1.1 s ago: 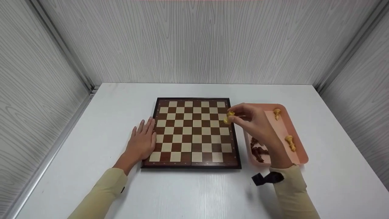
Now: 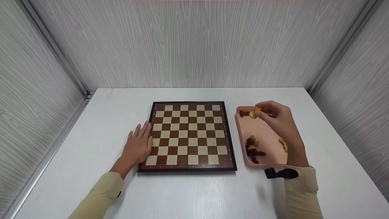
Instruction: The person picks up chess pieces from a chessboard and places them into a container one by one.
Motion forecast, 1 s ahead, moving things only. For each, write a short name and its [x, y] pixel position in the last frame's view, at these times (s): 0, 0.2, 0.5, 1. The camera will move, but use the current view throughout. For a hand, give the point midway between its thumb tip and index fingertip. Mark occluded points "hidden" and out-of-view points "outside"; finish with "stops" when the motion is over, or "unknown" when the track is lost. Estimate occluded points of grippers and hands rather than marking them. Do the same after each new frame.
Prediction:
light yellow chess piece: [255, 113] [261, 112] [265, 113] [266, 116]
right hand: [253, 107] [258, 107] [262, 108] [264, 112]

